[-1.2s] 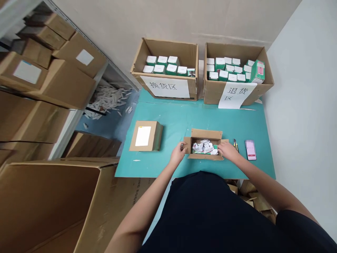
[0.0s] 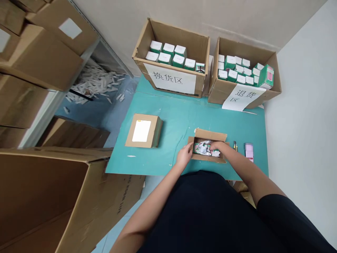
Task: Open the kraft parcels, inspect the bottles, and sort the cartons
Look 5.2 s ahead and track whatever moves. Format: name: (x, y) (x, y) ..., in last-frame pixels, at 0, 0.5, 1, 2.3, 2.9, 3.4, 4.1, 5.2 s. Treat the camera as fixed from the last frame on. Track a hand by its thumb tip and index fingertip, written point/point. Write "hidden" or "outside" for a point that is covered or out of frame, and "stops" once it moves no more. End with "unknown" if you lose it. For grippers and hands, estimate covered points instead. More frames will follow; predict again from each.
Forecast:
open kraft box with paper padding: (208, 147) (208, 147) (210, 144) (208, 156) stops
green and white carton: (207, 148) (211, 152) (213, 147) (209, 170) (187, 161) (190, 160) (185, 154) (185, 156)
left hand: (190, 151)/(193, 143) (190, 150)/(193, 143) (189, 145)/(192, 138) (201, 172)/(200, 160) (184, 167)/(187, 153) (187, 170)/(186, 149) (188, 158)/(185, 151) (180, 156)/(178, 158)
right hand: (207, 153)/(208, 146) (207, 152)/(207, 145) (210, 143)/(212, 142) (202, 164)/(205, 169) (189, 155)/(189, 161) (191, 158)/(194, 146) (188, 162)/(184, 155) (186, 159)/(183, 156)

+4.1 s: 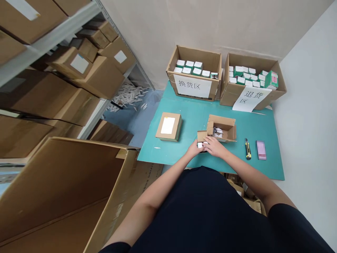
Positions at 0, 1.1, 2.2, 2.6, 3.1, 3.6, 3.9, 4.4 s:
pale green bottle: hidden (202, 148) (208, 134) (207, 137) (206, 141) (206, 142) (203, 143) (205, 146)
left hand: (205, 147)/(202, 142) (198, 143)/(196, 146) (209, 147)/(208, 131) (207, 150)/(209, 139) (204, 152)/(210, 142) (200, 152)/(207, 142) (198, 151)/(207, 144) (205, 163)/(205, 145)
right hand: (205, 149)/(201, 143) (204, 146)/(200, 145) (213, 128)/(208, 117) (211, 126)/(206, 118) (211, 128)/(203, 122) (211, 129)/(203, 121) (208, 131)/(205, 118) (205, 147)/(203, 128)

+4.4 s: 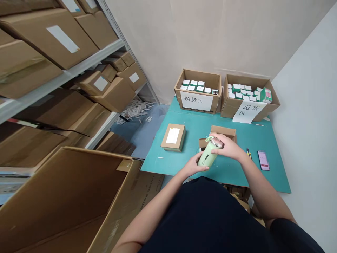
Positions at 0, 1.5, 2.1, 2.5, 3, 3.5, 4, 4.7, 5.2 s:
green and white carton: (203, 145) (204, 149) (204, 150) (203, 151) (204, 152) (204, 152) (206, 153) (205, 154) (204, 156)
left hand: (210, 169)/(209, 152) (199, 152)/(198, 151) (199, 152)/(198, 151) (199, 152)/(199, 151) (199, 153)/(199, 151) (200, 153)/(199, 149) (203, 150)/(203, 147) (203, 160)/(201, 156) (203, 158)/(200, 152)
right hand: (210, 152)/(208, 136) (208, 152)/(206, 143) (208, 152)/(207, 142) (206, 155)/(205, 147) (203, 160)/(203, 150) (204, 157)/(202, 153) (210, 148)/(208, 146) (209, 158)/(209, 156) (205, 161)/(206, 153)

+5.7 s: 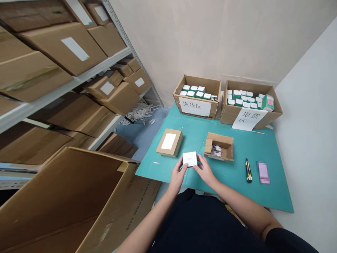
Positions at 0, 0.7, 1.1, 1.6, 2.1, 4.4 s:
green and white carton: (190, 160) (199, 84) (207, 78) (208, 85) (208, 91) (208, 91)
left hand: (187, 162)/(185, 154) (192, 80)/(192, 73) (202, 75)/(203, 70) unknown
right hand: (193, 165)/(195, 153) (195, 82)/(201, 75) (204, 77)/(208, 73) unknown

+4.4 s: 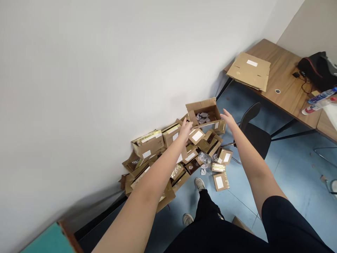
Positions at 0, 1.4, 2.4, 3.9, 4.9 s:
right hand: (220, 116)/(221, 109) outside/(131, 244) outside outside outside

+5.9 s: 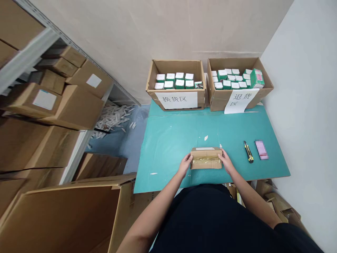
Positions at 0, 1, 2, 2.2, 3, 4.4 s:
sealed kraft parcel with white label: (206, 159) (205, 160) (215, 156) (215, 155) (205, 160) (221, 153)
right hand: (218, 153)/(218, 148) (218, 157)/(219, 151) (224, 152)/(223, 146) (222, 155)/(223, 146) (219, 155)/(218, 150) (230, 153)/(231, 146)

